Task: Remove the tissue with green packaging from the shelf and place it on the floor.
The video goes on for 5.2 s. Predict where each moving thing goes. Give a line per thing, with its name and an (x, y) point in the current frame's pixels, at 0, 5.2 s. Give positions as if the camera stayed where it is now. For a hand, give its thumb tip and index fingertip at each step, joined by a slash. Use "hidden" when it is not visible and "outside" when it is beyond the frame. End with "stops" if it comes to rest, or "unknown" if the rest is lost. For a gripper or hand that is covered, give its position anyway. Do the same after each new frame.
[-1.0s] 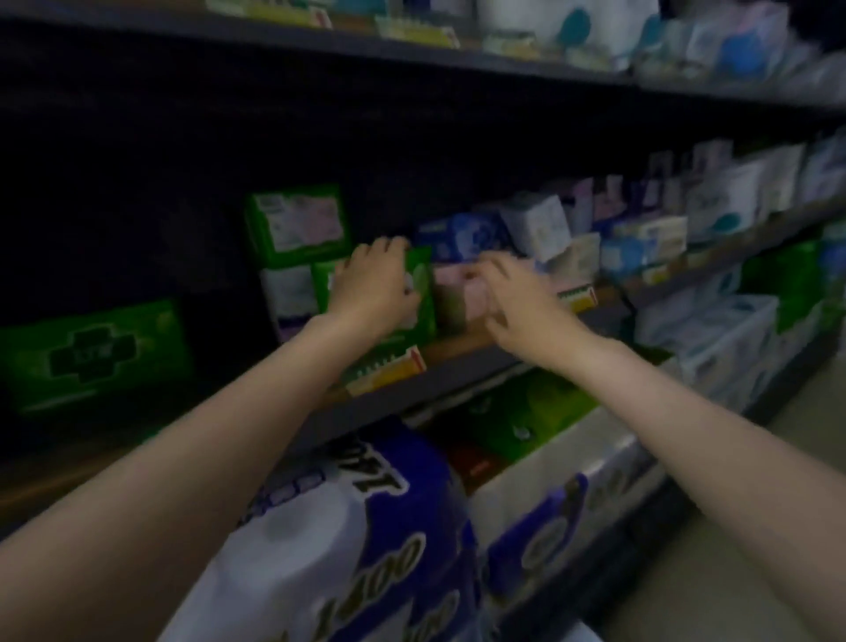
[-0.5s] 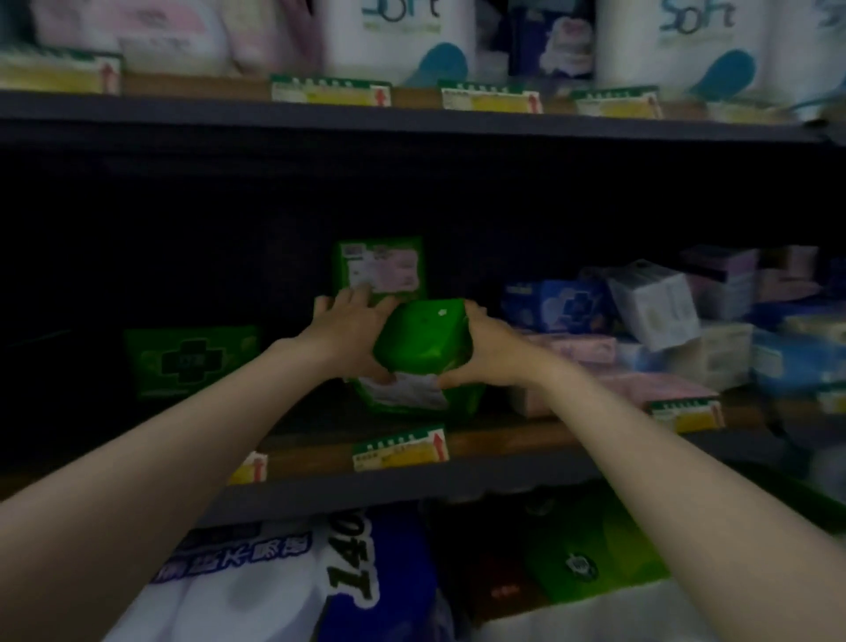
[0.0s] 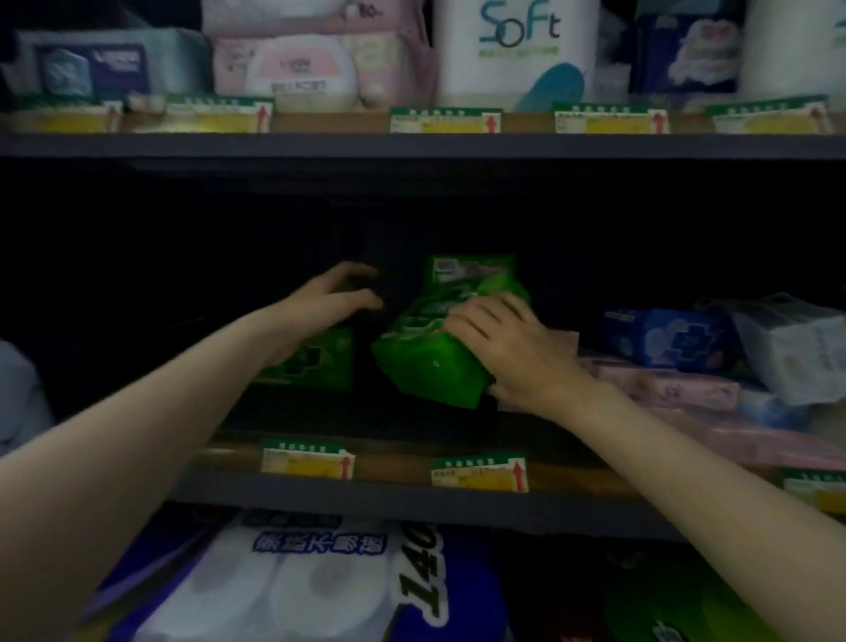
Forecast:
green tissue pack with cross logo: (443, 347) outside
left hand: (389, 301)/(385, 271) outside
right hand: (480, 377)/(445, 321) outside

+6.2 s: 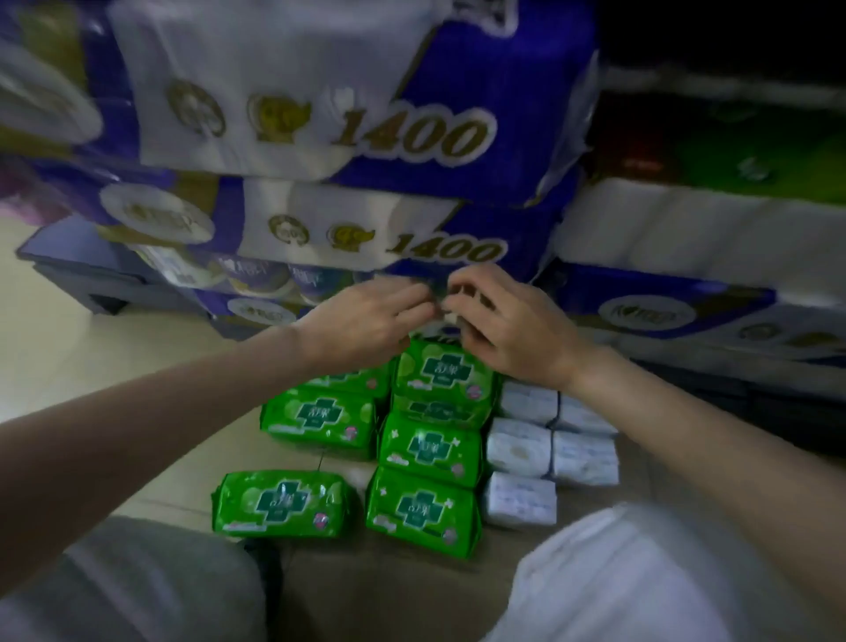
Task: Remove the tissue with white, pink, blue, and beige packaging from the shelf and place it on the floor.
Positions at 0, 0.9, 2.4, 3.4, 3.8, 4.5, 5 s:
green tissue pack with pink label: hidden outside outside outside outside (463, 264) (437, 432)
small pink tissue box: hidden outside outside outside outside outside (474, 367)
left hand: (403, 323)/(432, 305) outside outside outside outside unknown
right hand: (462, 313)/(450, 299) outside outside outside outside unknown

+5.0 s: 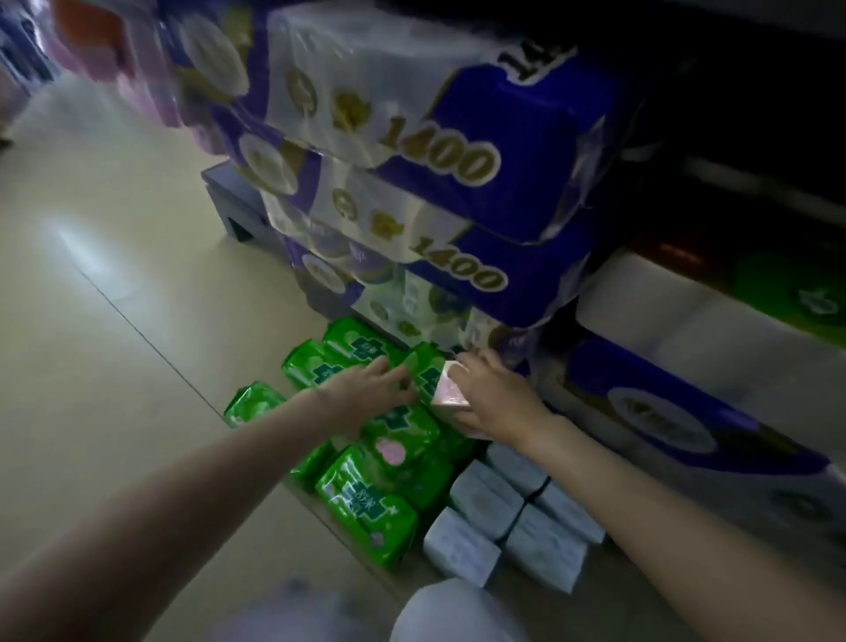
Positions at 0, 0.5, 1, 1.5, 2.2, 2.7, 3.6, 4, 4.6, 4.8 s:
green tissue pack with pink label: (400, 434) (419, 456) (405, 449) stops
small pink tissue box: (452, 388) (469, 420) (657, 483) outside (670, 619) (701, 620) stops
left hand: (363, 439)/(423, 388) (397, 459)/(428, 407) (574, 504)/(587, 464) (772, 560)/(794, 512) (609, 547)/(622, 542) (696, 536)/(719, 534) outside outside outside outside
right hand: (449, 407)/(446, 367) (461, 436)/(459, 390) (680, 491)/(657, 375) (822, 516)/(809, 475) (660, 623)/(686, 587) (789, 619)/(774, 605) unknown

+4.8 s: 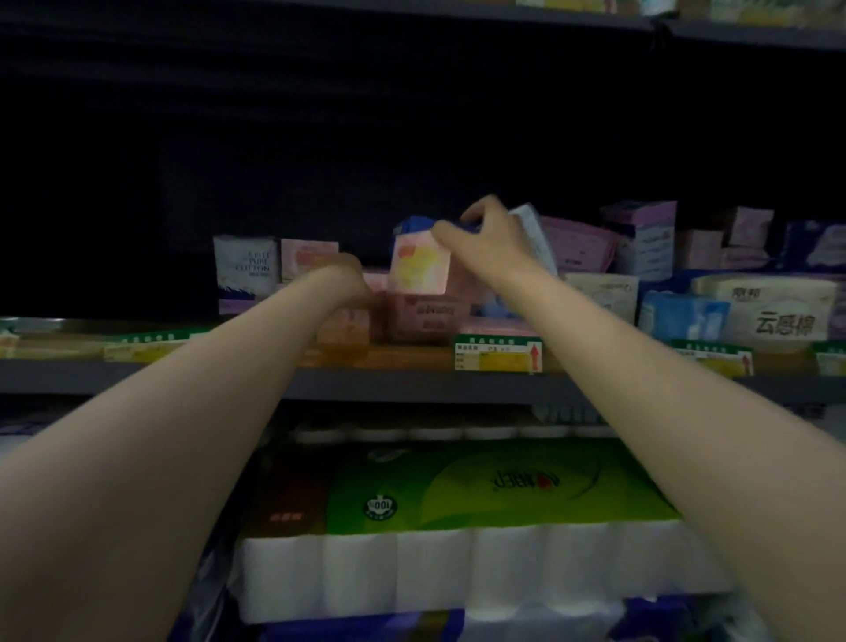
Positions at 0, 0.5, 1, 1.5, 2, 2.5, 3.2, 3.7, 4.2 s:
small pink tissue box: (341, 324) (363, 463) outside outside outside outside stops
small pink tissue box: (430, 265) (523, 487) outside outside outside stops
white Pure Cotton tissue pack: (533, 236) (533, 236) hidden hidden hidden hidden (511, 249) (380, 250) (294, 257)
pink soft tissue pack: (426, 318) (426, 318) (426, 318) (426, 318) (426, 318) (426, 318) (426, 318) (420, 296) (417, 280)
left hand: (388, 296)/(351, 285) (396, 409)/(391, 406) outside outside outside outside (410, 319)/(417, 292) (351, 182)/(382, 228) (269, 203)/(263, 195)
right hand: (433, 218)/(459, 214) (484, 423)/(483, 422) outside outside outside outside (480, 263)/(539, 188) (408, 296)/(381, 214) (430, 283)/(427, 266)

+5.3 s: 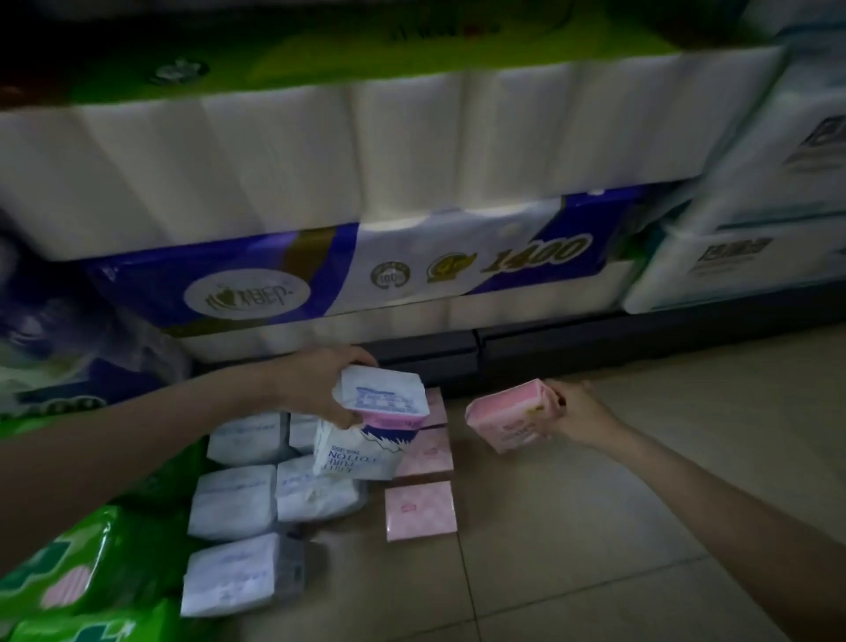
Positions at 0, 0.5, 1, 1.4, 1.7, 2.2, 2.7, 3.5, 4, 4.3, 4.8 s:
white Pure Cotton tissue pack: (371, 422) (379, 417) (387, 413) (436, 437) (388, 470) (310, 432) (312, 560) hidden hidden hidden hidden
pink soft tissue pack: (513, 414) (487, 409) (481, 405) stops
left hand: (356, 424)/(378, 365) (368, 417)/(381, 365) (373, 411)/(383, 360) (418, 433)/(428, 383) (355, 467)/(366, 391) (259, 517)/(280, 445) (210, 532)/(232, 491) unknown
right hand: (532, 433)/(526, 401) (509, 422)/(520, 393) (507, 401)/(520, 391) (448, 448)/(446, 373) (400, 459)/(390, 414) (333, 442)/(335, 369) (318, 550)/(265, 500) unknown

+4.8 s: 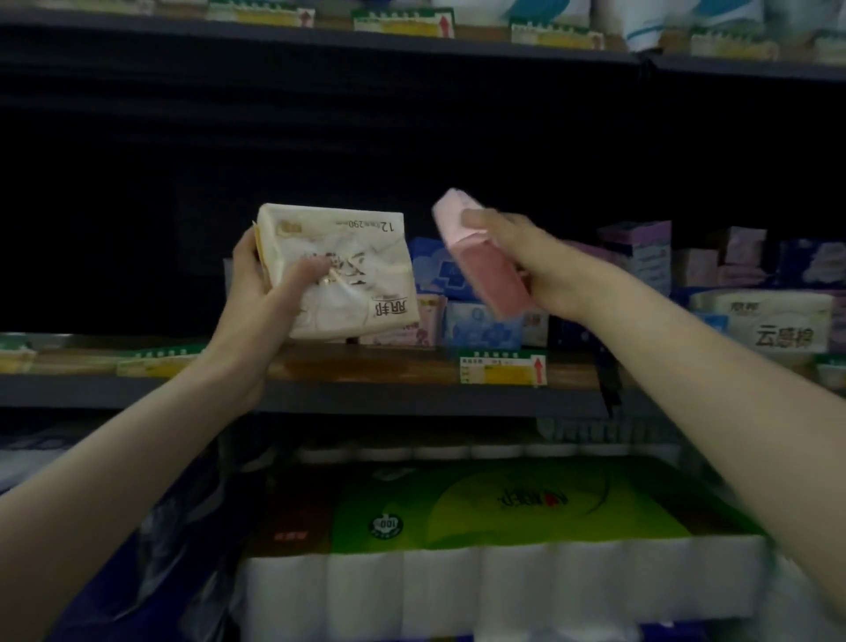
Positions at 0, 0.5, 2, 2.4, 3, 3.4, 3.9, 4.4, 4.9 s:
pink soft tissue pack: (481, 254) outside outside outside outside outside outside outside outside
beige tissue pack: (338, 271) outside outside outside outside outside outside outside outside
left hand: (326, 251)/(278, 215) outside/(357, 574) outside outside outside outside outside outside outside
right hand: (446, 219)/(478, 222) outside outside outside outside outside outside outside outside

